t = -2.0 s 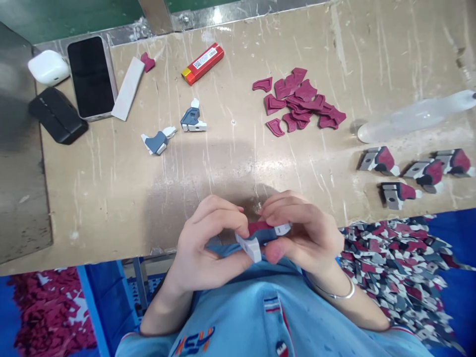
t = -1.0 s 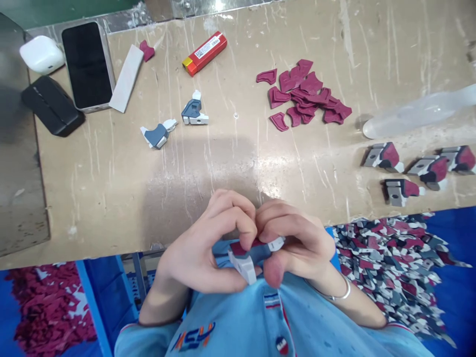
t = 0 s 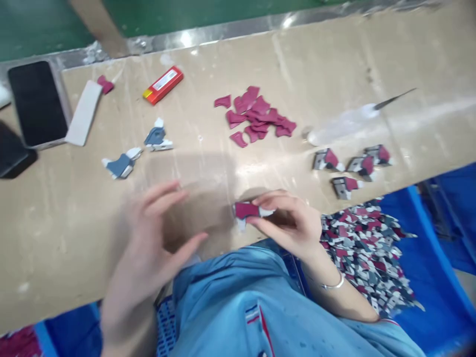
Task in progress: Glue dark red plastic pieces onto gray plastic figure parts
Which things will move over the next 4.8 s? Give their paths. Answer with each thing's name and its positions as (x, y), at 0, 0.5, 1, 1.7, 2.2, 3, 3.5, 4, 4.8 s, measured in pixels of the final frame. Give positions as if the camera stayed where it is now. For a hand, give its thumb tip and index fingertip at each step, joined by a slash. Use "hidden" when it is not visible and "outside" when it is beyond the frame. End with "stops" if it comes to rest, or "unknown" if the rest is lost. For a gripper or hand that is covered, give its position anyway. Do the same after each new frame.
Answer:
translucent glue bottle: (344, 125) (344, 125) (344, 125) (344, 125) (333, 129) (320, 136) (327, 137) (286, 180) (258, 197)
gray figure part with dark red piece: (250, 211) (304, 164) hidden hidden hidden hidden hidden hidden hidden
bunch of gray and red figure parts: (352, 167) (352, 167) (365, 163) hidden hidden hidden hidden hidden hidden
gray and white figure part: (157, 137) (157, 137) (163, 134) (179, 178) hidden hidden hidden (141, 164) (141, 164)
gray and white figure part: hidden outside outside outside outside outside (223, 29) (166, 209) (201, 214)
left hand: (198, 224)/(190, 194) (157, 177)/(152, 156) (156, 150)/(162, 146) (180, 177)/(183, 177) (206, 53)/(216, 41) (200, 50)/(207, 41) (218, 72)/(224, 58) (195, 204)/(198, 167) (212, 222)/(206, 175)
right hand: (248, 220)/(256, 213) (306, 173)/(308, 164) (343, 163)/(357, 145) (401, 154)/(327, 150) (338, 121)/(320, 125) (329, 124)/(311, 131) (336, 122)/(316, 131) (313, 173)/(272, 176) (240, 206)/(243, 186)

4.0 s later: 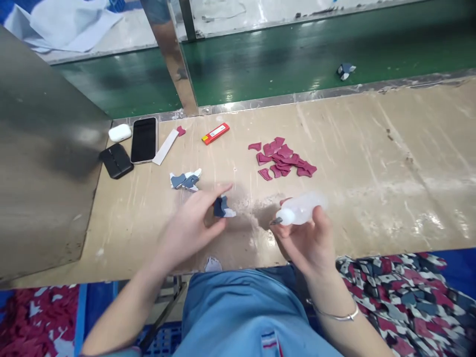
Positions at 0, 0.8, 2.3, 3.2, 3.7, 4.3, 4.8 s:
translucent glue bottle: (301, 209) (279, 220) (291, 222) (372, 190) (391, 192) stops
gray and white figure part: (222, 207) (229, 226) (229, 227) (230, 222) (237, 224) (238, 225) (244, 229)
dark red plastic piece: hidden hidden hidden hidden (305, 169) (296, 173) (278, 197)
left hand: (226, 217)/(233, 189) (235, 237)/(236, 197) (233, 237)/(238, 200) (232, 232)/(231, 201) (237, 234)/(235, 203) (239, 238)/(238, 206) (251, 247)/(249, 203)
right hand: (321, 206)/(290, 206) (262, 223)/(266, 209) (271, 230)/(272, 213) (379, 194)/(360, 187) (311, 176)/(301, 167) (292, 180)/(297, 182) unknown

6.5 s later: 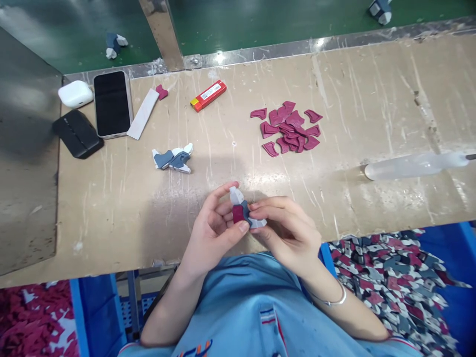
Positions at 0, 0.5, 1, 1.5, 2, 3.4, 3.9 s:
gray and white figure part: (243, 211) (253, 215) (256, 214) (250, 219) (265, 228) (380, 195) (335, 200)
gray and white figure part: (380, 10) (380, 10) (380, 10) (380, 10) (380, 10) outside (298, 134)
dark red plastic piece: (238, 213) (249, 221) (250, 222) (252, 224) (262, 221) (372, 183) (334, 193)
left hand: (252, 219)/(236, 185) (252, 224)/(257, 208) (256, 217)/(245, 207) (250, 215)/(237, 210) (253, 225)/(265, 224) (237, 9)/outside (235, 164)/(206, 132)
right hand: (249, 222)/(246, 219) (249, 218)/(261, 187) (252, 220)/(282, 216) (245, 230)/(251, 224) (256, 241)/(263, 218) (344, 203)/(466, 179) (329, 204)/(342, 207)

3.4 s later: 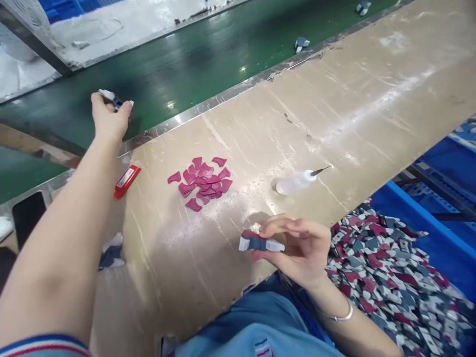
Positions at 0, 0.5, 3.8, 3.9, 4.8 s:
translucent glue bottle: (295, 182) (295, 182) hidden (215, 267) (254, 188)
gray and white figure part: (258, 243) (248, 242) (270, 204) stops
gray and white figure part: (115, 100) (80, 318) (169, 291) (167, 293) (161, 303)
dark red plastic piece: (251, 234) (246, 236) (272, 202) stops
left hand: (133, 109)/(115, 94) (143, 259)/(123, 227) (195, 285)/(180, 244) stops
right hand: (250, 250)/(284, 226) (250, 246)/(251, 254) unknown

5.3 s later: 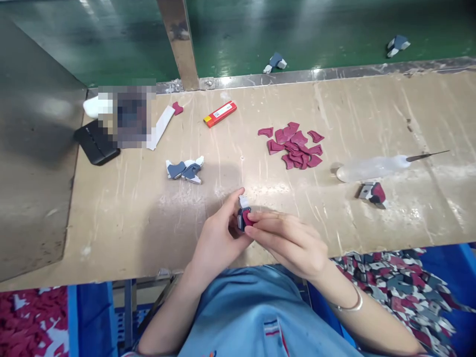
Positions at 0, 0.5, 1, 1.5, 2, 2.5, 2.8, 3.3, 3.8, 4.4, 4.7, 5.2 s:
gray and white figure part: (244, 215) (244, 215) (248, 224) (247, 224) (262, 226) (263, 224) (265, 239) (270, 246) (265, 249) (201, 234) (190, 227) (225, 234)
gray and white figure part: (397, 45) (397, 45) (397, 45) (397, 45) (397, 45) (397, 45) (397, 45) (397, 45) (397, 45) (233, 71) (242, 59) (220, 173)
dark red plastic piece: (248, 216) (248, 215) (243, 225) (241, 226) (256, 233) (260, 234) (263, 234) (264, 235) (258, 239) (198, 227) (185, 222) (225, 227)
left hand: (248, 230)/(246, 191) (249, 227)/(245, 191) (256, 232)/(243, 190) (258, 233)/(254, 204) (253, 233)/(262, 220) (256, 227)/(254, 220) (257, 229)/(254, 214) (252, 239)/(261, 242) (254, 251)/(251, 252) (194, 235)/(194, 242) (186, 234)/(179, 236) (217, 237)/(220, 244)
right hand: (257, 235)/(241, 233) (256, 232)/(238, 229) (261, 238)/(262, 236) (254, 237)/(247, 234) (253, 233)/(257, 208) (255, 227)/(256, 221) (255, 249)/(257, 230) (255, 263)/(263, 242) (259, 270)/(258, 246) (223, 75)/(223, 61) (229, 56)/(237, 75) (233, 207)/(208, 184)

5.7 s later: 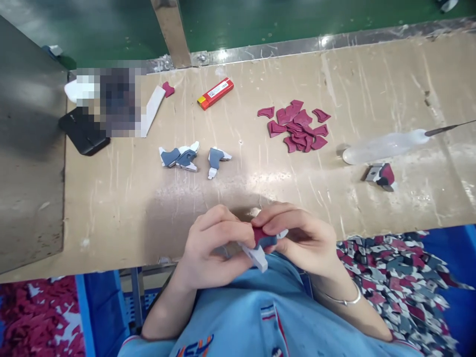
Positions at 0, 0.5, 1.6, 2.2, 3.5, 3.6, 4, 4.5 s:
translucent glue bottle: (384, 147) (384, 147) (411, 136) (312, 197) (303, 211) (305, 211) (308, 204) (302, 200)
gray and white figure part: (263, 244) (263, 227) hidden (366, 186) stops
gray and white figure part: (216, 161) (216, 161) (216, 161) (232, 200) stops
dark red plastic piece: (260, 235) (267, 221) hidden (371, 184) stops
left hand: (263, 239)/(253, 249) (216, 191)/(223, 164) (244, 219)/(217, 223) (240, 210)/(230, 178) (236, 211)/(234, 177) stops
right hand: (256, 245)/(257, 238) (281, 230)/(273, 242) (395, 183)/(352, 164) (285, 206)/(282, 186) (269, 220)/(268, 202) (272, 216)/(271, 200) (274, 215)/(281, 188) (267, 209)/(274, 188)

